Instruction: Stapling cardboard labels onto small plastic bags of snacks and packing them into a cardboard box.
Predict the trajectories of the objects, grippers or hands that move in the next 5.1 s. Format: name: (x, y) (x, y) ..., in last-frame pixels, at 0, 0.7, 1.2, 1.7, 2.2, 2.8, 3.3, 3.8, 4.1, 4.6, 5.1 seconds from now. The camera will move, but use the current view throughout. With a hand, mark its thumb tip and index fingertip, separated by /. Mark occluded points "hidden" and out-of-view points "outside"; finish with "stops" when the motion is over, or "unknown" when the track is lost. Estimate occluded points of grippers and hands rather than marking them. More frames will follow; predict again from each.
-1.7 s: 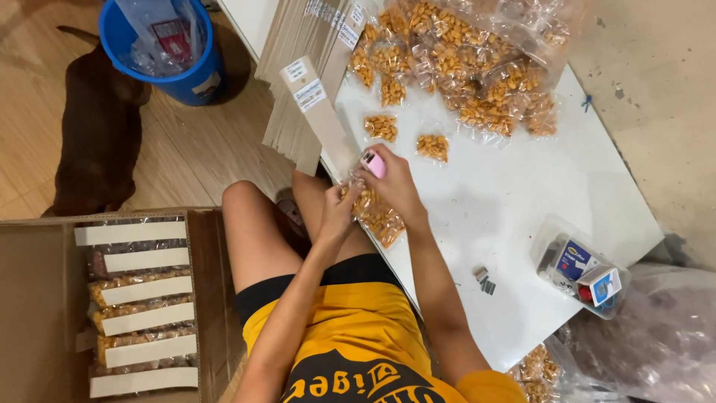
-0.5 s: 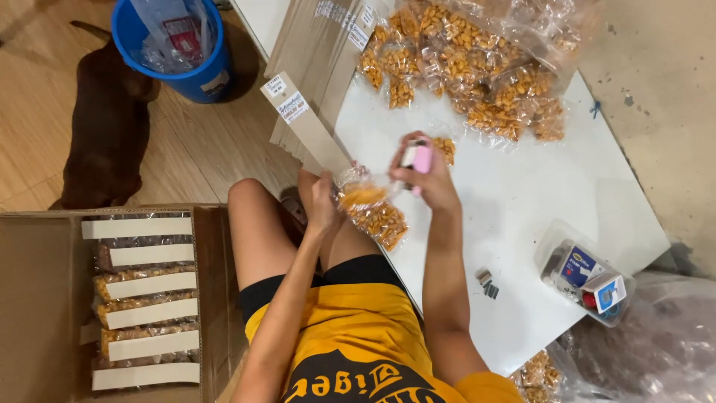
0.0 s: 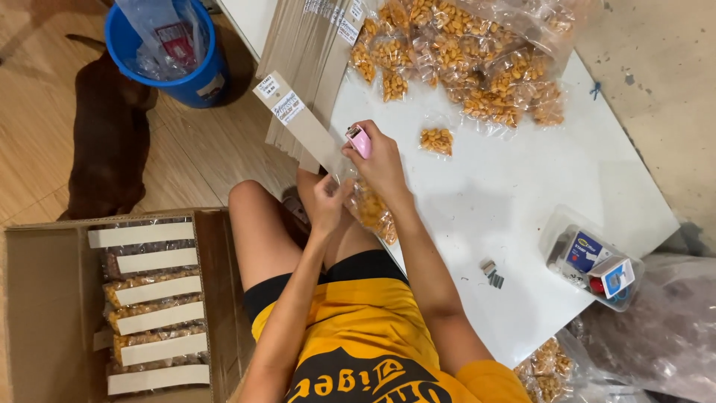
pink stapler: (359, 141) (428, 237) (386, 165) (388, 135) (453, 122) (465, 152) (452, 163) (412, 134) (389, 132) (475, 117) (391, 132)
labelled cardboard strip with snack bags: (329, 157) (325, 159) (373, 170) (358, 166) (339, 170) (335, 170) (350, 171) (368, 174) (372, 182) (370, 181) (375, 180)
small clear snack bag: (369, 205) (435, 267) (374, 199) (375, 198) (359, 185) (353, 186) hidden hidden hidden hidden hidden
small clear snack bag: (436, 140) (436, 140) (436, 140) (436, 140) (436, 140) (448, 158) (432, 161) (397, 186) (398, 205) (384, 188) hidden
left hand: (356, 178)/(353, 181) (342, 168)/(340, 169) (350, 179)/(363, 174) (372, 182)/(374, 195) (342, 169)/(343, 181) (334, 167)/(338, 174) (355, 174)/(356, 178) (376, 176)/(377, 198) (380, 183)/(380, 202) (369, 170)/(374, 180) (372, 168)/(372, 186)
right hand: (344, 155)/(352, 134) (420, 248)/(422, 225) (366, 178)/(380, 156) (370, 125)/(386, 117) (434, 122)/(448, 121) (443, 159)/(459, 158) (422, 165)/(434, 160) (387, 148)/(402, 131) (367, 126)/(379, 134) (475, 120)/(482, 108) (368, 148)/(383, 124)

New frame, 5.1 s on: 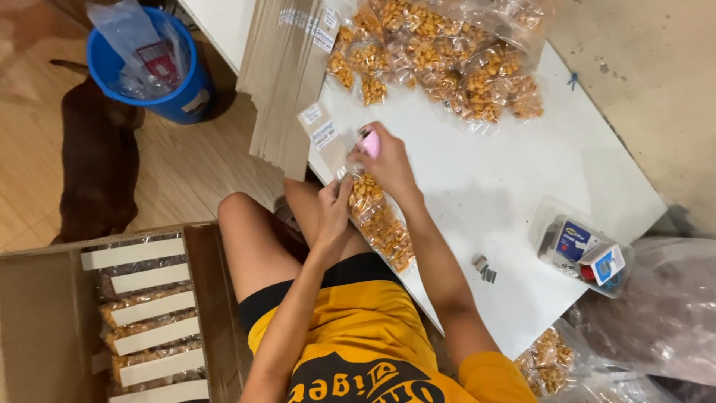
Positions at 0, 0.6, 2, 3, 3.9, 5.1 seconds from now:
pink stapler: (369, 142) (416, 118) (373, 163) (343, 129) (379, 165) (350, 173)
labelled cardboard strip with snack bags: (358, 190) (362, 195) (342, 209) (345, 213) (341, 215) (339, 228)
left hand: (353, 179)/(355, 196) (350, 178)/(351, 194) (310, 174)/(334, 175) (347, 181)/(348, 201) (340, 186)/(345, 202) (286, 190)/(338, 188)
right hand: (347, 159)/(361, 135) (402, 129)/(419, 109) (364, 191)/(360, 170) (321, 128)/(334, 132) (357, 195)/(361, 168) (349, 185)/(347, 160)

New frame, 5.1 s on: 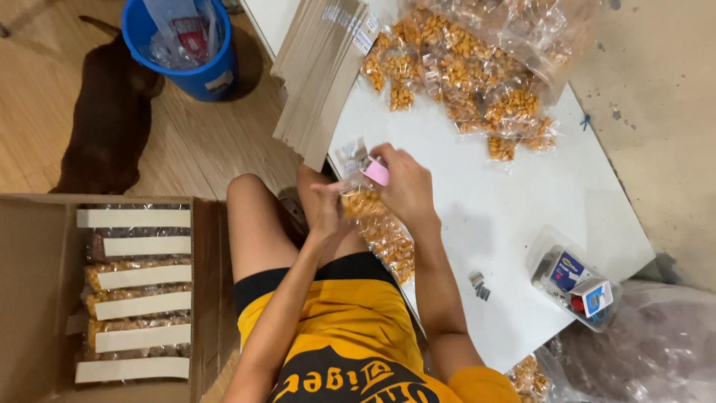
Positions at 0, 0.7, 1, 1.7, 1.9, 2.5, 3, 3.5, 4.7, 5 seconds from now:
pink stapler: (375, 170) (381, 136) (434, 184) (419, 199) (423, 205) (425, 223) (439, 236) (459, 215) (490, 235) (490, 235)
labelled cardboard strip with snack bags: (375, 218) (381, 222) (282, 223) (67, 260) (152, 235) (148, 232) (155, 227) stops
left hand: (311, 176)/(360, 182) (376, 196)/(377, 190) (308, 227)/(323, 216) (97, 254)/(102, 244) (227, 225)/(218, 212) (192, 234)/(199, 233) (187, 255)/(185, 253) (150, 221)/(128, 222) (335, 148)/(335, 118) (331, 145)/(324, 115)
right hand: (372, 181)/(374, 156) (400, 126)/(394, 117) (488, 159)/(458, 130) (444, 161)/(438, 161) (444, 173)/(436, 170) (434, 200)/(433, 200) (445, 216)/(445, 217) (454, 213)/(476, 215) (406, 136)/(415, 113) (398, 137)/(407, 114)

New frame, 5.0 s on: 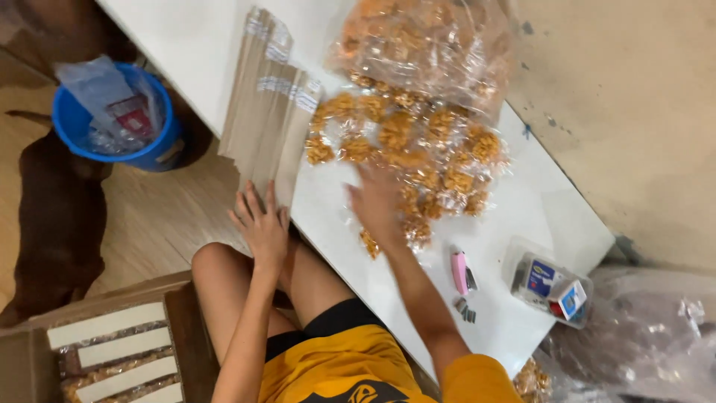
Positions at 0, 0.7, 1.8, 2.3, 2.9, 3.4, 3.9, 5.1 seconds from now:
pink stapler: (461, 272) (461, 272) (394, 245) (341, 247) (332, 223) (366, 225) (368, 216) (332, 242)
labelled cardboard strip: (291, 151) (282, 149) (255, 187) (310, 168) (282, 178) (250, 191) (247, 200) (237, 191)
small clear snack bag: hidden hidden (377, 238) (342, 266) (326, 264) (323, 263) (314, 261) hidden
small clear snack bag: hidden hidden hidden (360, 229) (360, 229) (360, 229) (349, 236) (299, 275)
left hand: (284, 207)/(270, 181) (252, 196)/(247, 201) (277, 247)/(272, 231) (319, 253)/(309, 231) (327, 257)/(297, 226) (324, 259)/(314, 254) (293, 245)/(302, 262) (304, 243)/(311, 260)
right hand: (349, 187)/(353, 164) (447, 224)/(446, 206) (385, 231)/(385, 222) (332, 264)/(335, 245) (310, 220)/(331, 208) (362, 221)/(363, 210) (357, 222)/(369, 208) (312, 255)/(326, 234)

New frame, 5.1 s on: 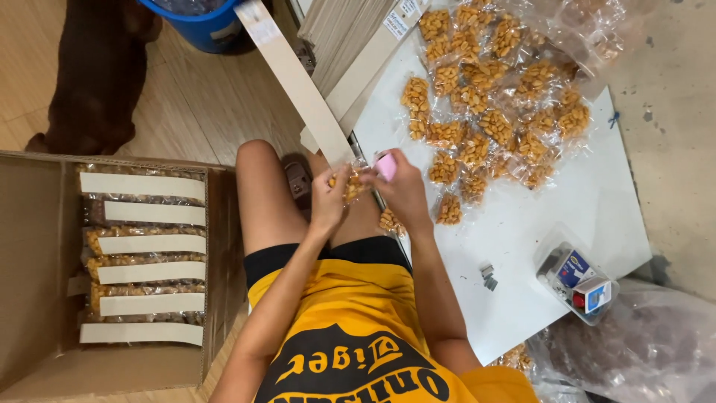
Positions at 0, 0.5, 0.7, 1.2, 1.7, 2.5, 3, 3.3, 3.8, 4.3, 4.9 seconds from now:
pink stapler: (385, 167) (375, 128) (390, 135) (372, 148) (381, 121) (409, 130) (429, 118) (380, 137) (367, 121) (419, 161) (387, 167)
labelled cardboard strip: (296, 87) (328, 73) (306, 103) (315, 74) (342, 76) (287, 92) (280, 97) (304, 84) (316, 87) (324, 123) (352, 130)
small clear snack bag: (418, 125) (418, 125) (398, 144) (353, 186) (364, 194) (345, 172) hidden hidden hidden hidden hidden
small clear snack bag: (445, 133) (445, 133) (445, 133) (445, 133) (445, 133) (434, 127) (378, 150) (338, 167) (349, 182) (368, 212) hidden
left hand: (355, 161)/(355, 181) (363, 178)/(359, 188) (348, 170)/(354, 189) (337, 156)/(350, 174) (367, 172)/(359, 196) (336, 152)/(332, 150) (334, 148)/(333, 147) (307, 142)/(329, 151) (352, 157)/(349, 173) (365, 176)/(358, 193) (360, 185)/(365, 183)
right hand: (358, 175)/(377, 158) (359, 117)/(366, 127) (385, 142)/(401, 128) (346, 159)/(363, 135) (361, 110)/(371, 115) (398, 131)/(419, 121) (411, 118)/(427, 107) (355, 144)/(373, 124) (347, 108)/(367, 99) (402, 174)/(412, 158) (364, 195)/(372, 163)

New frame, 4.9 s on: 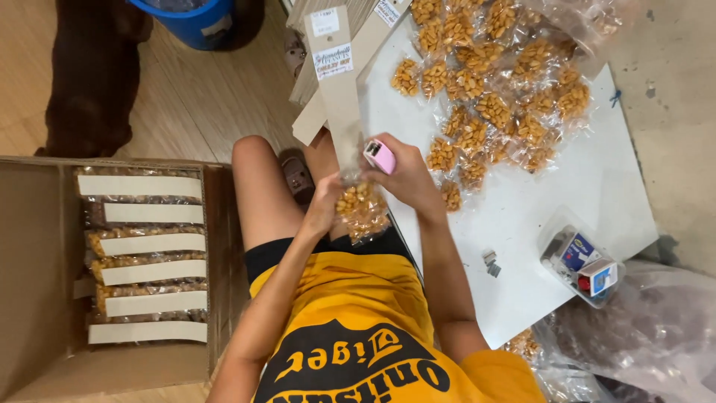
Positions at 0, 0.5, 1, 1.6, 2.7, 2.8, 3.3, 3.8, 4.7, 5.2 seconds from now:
pink stapler: (379, 157) (370, 133) (434, 162) (370, 172) (400, 66) (421, 56) (442, 136) (436, 196) (372, 115) (366, 91)
labelled cardboard strip: (343, 121) (332, 126) (317, 128) (322, 123) (308, 135) (302, 140) (298, 157) (294, 153) (329, 149) (325, 156)
small clear snack bag: (441, 154) (441, 154) (400, 162) (342, 174) (338, 167) (331, 167) hidden hidden hidden hidden
small clear snack bag: (405, 77) (405, 77) (405, 77) (405, 77) (405, 77) (405, 77) (395, 142) (408, 219) (353, 179) (360, 197)
left hand: (354, 175)/(360, 174) (357, 179)/(354, 203) (330, 161)/(335, 170) (339, 151)/(345, 162) (322, 150)/(324, 172) (312, 152)/(319, 172) (298, 157)/(301, 166) (296, 156)/(296, 161) (337, 166)/(338, 180) (345, 183)/(342, 206)
right hand: (358, 185)/(364, 153) (345, 127)/(363, 125) (418, 162)/(448, 157) (347, 169)/(352, 156) (375, 63)/(404, 59) (397, 49)/(434, 56) (413, 142)/(427, 130) (413, 213)/(417, 202) (346, 110)/(368, 91) (345, 84)/(355, 78)

